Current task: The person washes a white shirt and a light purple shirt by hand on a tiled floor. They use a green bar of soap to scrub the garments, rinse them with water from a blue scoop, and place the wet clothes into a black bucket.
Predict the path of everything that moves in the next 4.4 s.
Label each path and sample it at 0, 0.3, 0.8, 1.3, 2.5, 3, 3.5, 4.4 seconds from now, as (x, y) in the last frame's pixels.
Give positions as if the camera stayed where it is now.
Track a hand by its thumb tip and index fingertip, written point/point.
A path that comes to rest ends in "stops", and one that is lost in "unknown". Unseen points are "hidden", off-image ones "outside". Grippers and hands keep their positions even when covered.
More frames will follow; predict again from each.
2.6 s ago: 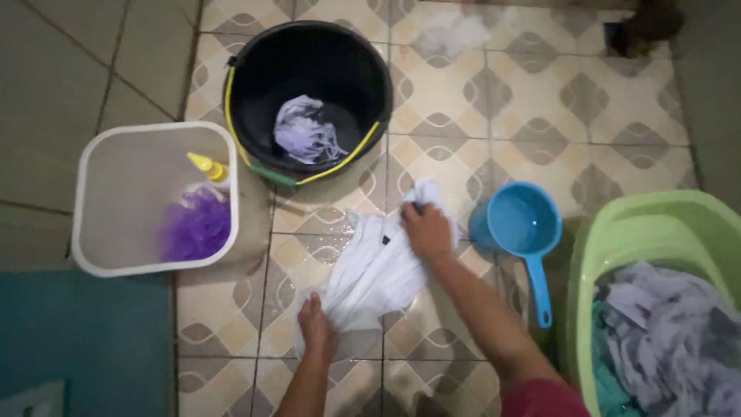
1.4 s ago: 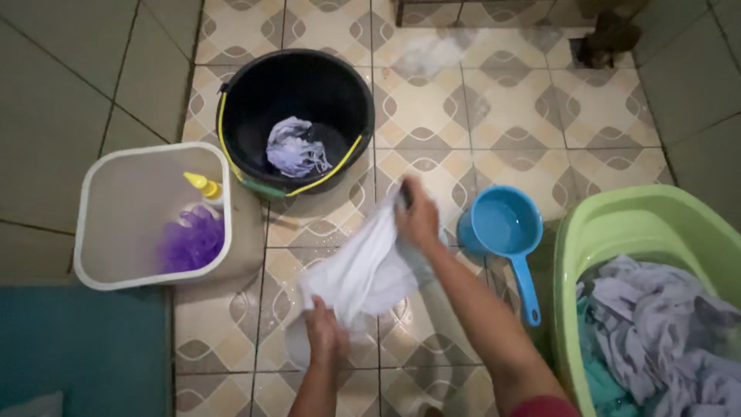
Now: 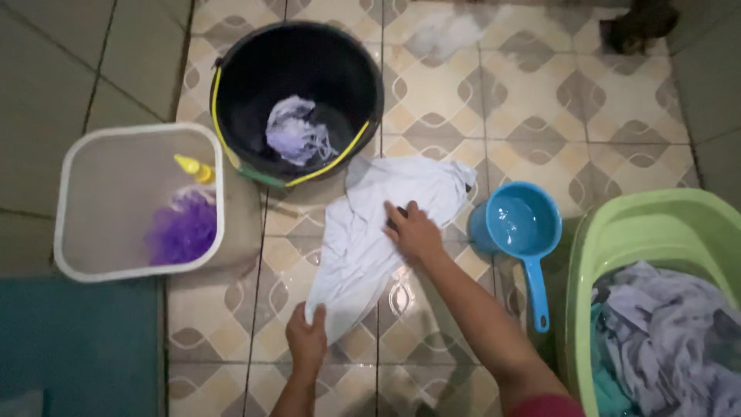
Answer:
white shirt: (376, 232) (397, 224) (400, 231) (393, 232) (379, 271) (401, 255) (394, 253) (428, 181)
black scrub brush: (398, 215) (359, 262) (333, 303) (332, 291) (368, 216) (344, 245) (329, 294) (484, 189)
left hand: (319, 304)/(309, 304) (327, 314)/(336, 312) (313, 312)/(326, 314) (299, 324)/(307, 327) (302, 316)/(308, 322) (303, 312)/(310, 317) (290, 310)/(296, 312) (375, 91)/(387, 69)
right hand: (397, 216)/(398, 192) (364, 255)/(358, 249) (346, 287)/(341, 279) (343, 283)/(336, 274) (364, 230)/(368, 218) (354, 249)/(355, 240) (346, 295)/(342, 280) (463, 195)/(480, 171)

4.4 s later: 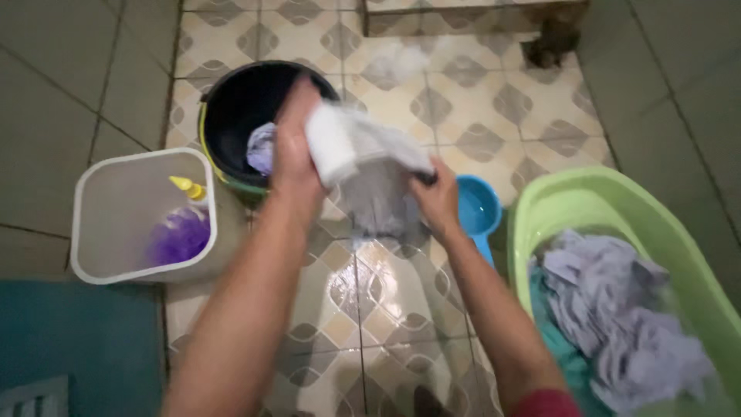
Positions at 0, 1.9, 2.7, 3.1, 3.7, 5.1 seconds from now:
white shirt: (370, 168) (341, 254) (343, 246) (330, 261) (341, 188) (363, 207)
black scrub brush: (425, 177) (334, 193) (287, 238) (344, 186) (480, 89) (305, 217)
left hand: (311, 94)/(319, 80) (281, 295)/(277, 294) (278, 290)/(277, 291) (274, 308)/(268, 287) (302, 286)/(305, 275) (300, 329)/(302, 323)
right hand: (408, 183)/(420, 164) (334, 217)/(330, 209) (299, 241)/(296, 231) (353, 193)/(359, 170) (453, 98)/(484, 74) (307, 245)/(299, 236)

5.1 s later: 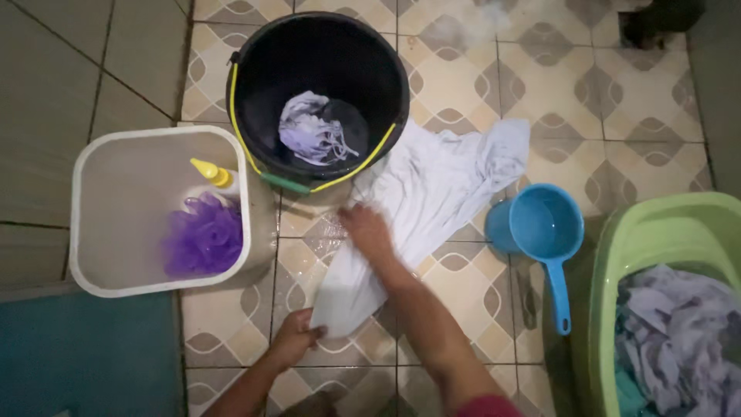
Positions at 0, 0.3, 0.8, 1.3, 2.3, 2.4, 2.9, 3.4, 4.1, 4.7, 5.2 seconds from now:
white shirt: (411, 203) (425, 208) (436, 197) (449, 186) (448, 189) (447, 185) (453, 174) (445, 181) (450, 185) (443, 184) (452, 178)
black scrub brush: (351, 214) (362, 263) (474, 269) (490, 299) (490, 299) (490, 299) (490, 299) (490, 299) (490, 299) (463, 262) (381, 264)
green bar of soap: hidden hidden hidden hidden hidden hidden (352, 227) (440, 243) (434, 234) (468, 310) (468, 310)
left hand: (328, 332)/(329, 323) (347, 312)/(352, 292) (379, 282)/(379, 278) (388, 225)/(401, 218) (312, 190)/(306, 188) (311, 188)/(303, 182) (346, 228)/(339, 216) (380, 317)/(388, 287) (375, 327)/(384, 293) (383, 339)/(390, 295) (379, 335)/(387, 296)
right hand: (344, 241)/(336, 229) (371, 263)/(358, 237) (456, 275)/(470, 249) (431, 259)/(435, 225) (393, 277)/(405, 248) (397, 280)/(410, 250) (401, 254)/(401, 246) (412, 240)/(414, 233) (413, 256)/(415, 247) (438, 263)/(450, 248) (395, 229)/(401, 221)

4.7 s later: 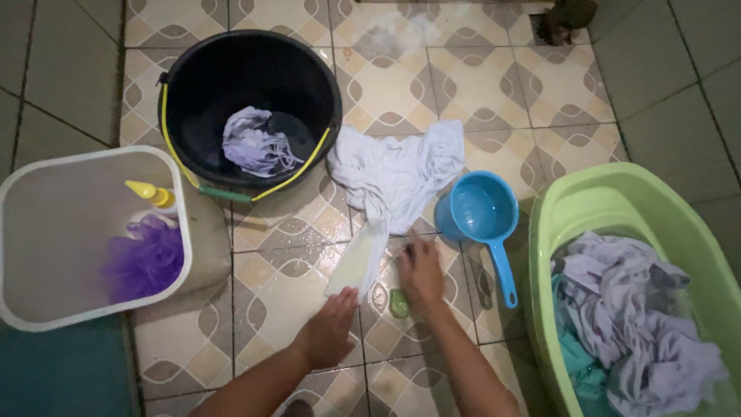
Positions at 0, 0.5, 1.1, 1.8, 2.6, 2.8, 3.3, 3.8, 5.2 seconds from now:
black scrub brush: (415, 255) (340, 269) (355, 252) (337, 275) (365, 242) (350, 259) (436, 263) (456, 281) hidden
green bar of soap: (398, 303) (398, 303) (398, 303) (398, 303) (398, 303) (398, 303) (398, 303) (412, 287) (359, 269)
left hand: (353, 343)/(354, 299) (349, 341)/(353, 301) (343, 344)/(352, 302) (338, 339)/(347, 304) (341, 340)/(352, 301) (341, 336)/(354, 303) (372, 287)/(371, 285) (330, 298)/(337, 282) (343, 348)/(349, 306)
right hand: (394, 260)/(404, 244) (351, 234)/(356, 226) (347, 263)/(353, 258) (355, 251)/(357, 244) (360, 248)/(360, 236) (346, 260)/(344, 249) (418, 271)/(427, 248) (397, 293)/(398, 280) (359, 277)/(363, 266)

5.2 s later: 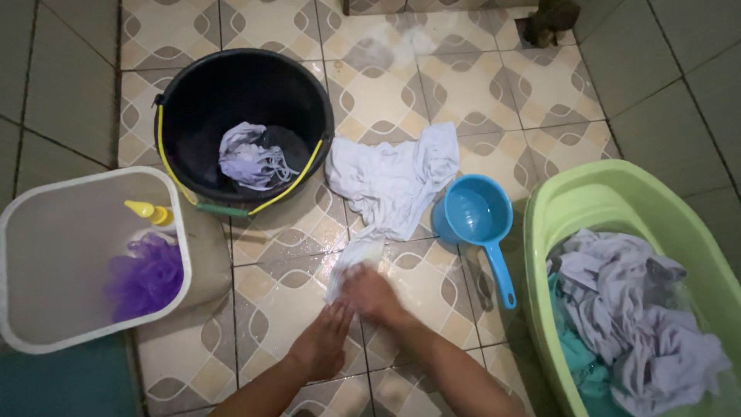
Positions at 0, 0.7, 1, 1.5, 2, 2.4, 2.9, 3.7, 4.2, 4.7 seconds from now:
white shirt: (388, 185) (390, 191) (385, 184) (389, 183) (390, 189) (385, 192) (391, 191) (382, 194) (382, 196) (379, 204)
black scrub brush: hidden (334, 294) (344, 262) (350, 257) (377, 232) (430, 275) (431, 297) (431, 297) (338, 263) (309, 298)
green bar of soap: (353, 272) hidden hidden hidden (413, 346) stops
left hand: (341, 353)/(345, 311) (334, 354)/(346, 317) (330, 349)/(343, 306) (331, 345)/(345, 302) (347, 328)/(348, 311) (343, 301)/(342, 298) (326, 252)/(324, 250) (320, 266)/(317, 259) (324, 310)/(323, 305) (311, 333)/(313, 324)
right hand: (354, 281)/(358, 270) (343, 272)/(345, 261) (352, 253)/(351, 243) (349, 258)/(351, 253) (368, 246)/(369, 222) (408, 280)/(418, 259) (344, 272)/(348, 257) (407, 260)/(397, 233) (332, 284)/(339, 266) (322, 272)/(319, 263)

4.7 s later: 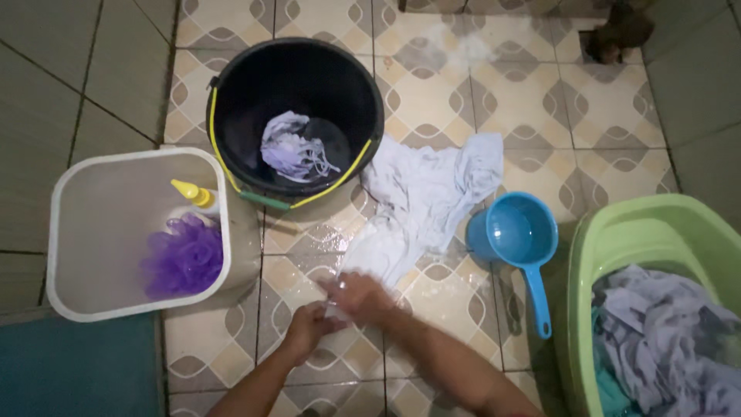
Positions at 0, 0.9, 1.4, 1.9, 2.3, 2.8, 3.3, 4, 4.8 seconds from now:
white shirt: (417, 199) (419, 198) (409, 200) (409, 200) (419, 189) (417, 189) (412, 189) (419, 199) (432, 246)
black scrub brush: (340, 287) (380, 213) (370, 221) (428, 224) (363, 252) (346, 265) (391, 212) (465, 282) (497, 293)
left hand: (337, 321)/(339, 312) (323, 305)/(329, 301) (324, 311)/(310, 299) (338, 305)/(348, 284) (330, 321)/(340, 295) (333, 339)/(340, 303) (334, 339)/(341, 298) (357, 291)/(355, 287) (390, 242)/(426, 270)
right hand: (352, 262)/(350, 252) (365, 220)/(366, 214) (369, 229)/(366, 219) (415, 225)/(428, 196) (366, 247)/(369, 235) (356, 256)/(354, 245) (370, 230)/(373, 219) (431, 285)/(440, 257) (390, 306)/(397, 291)

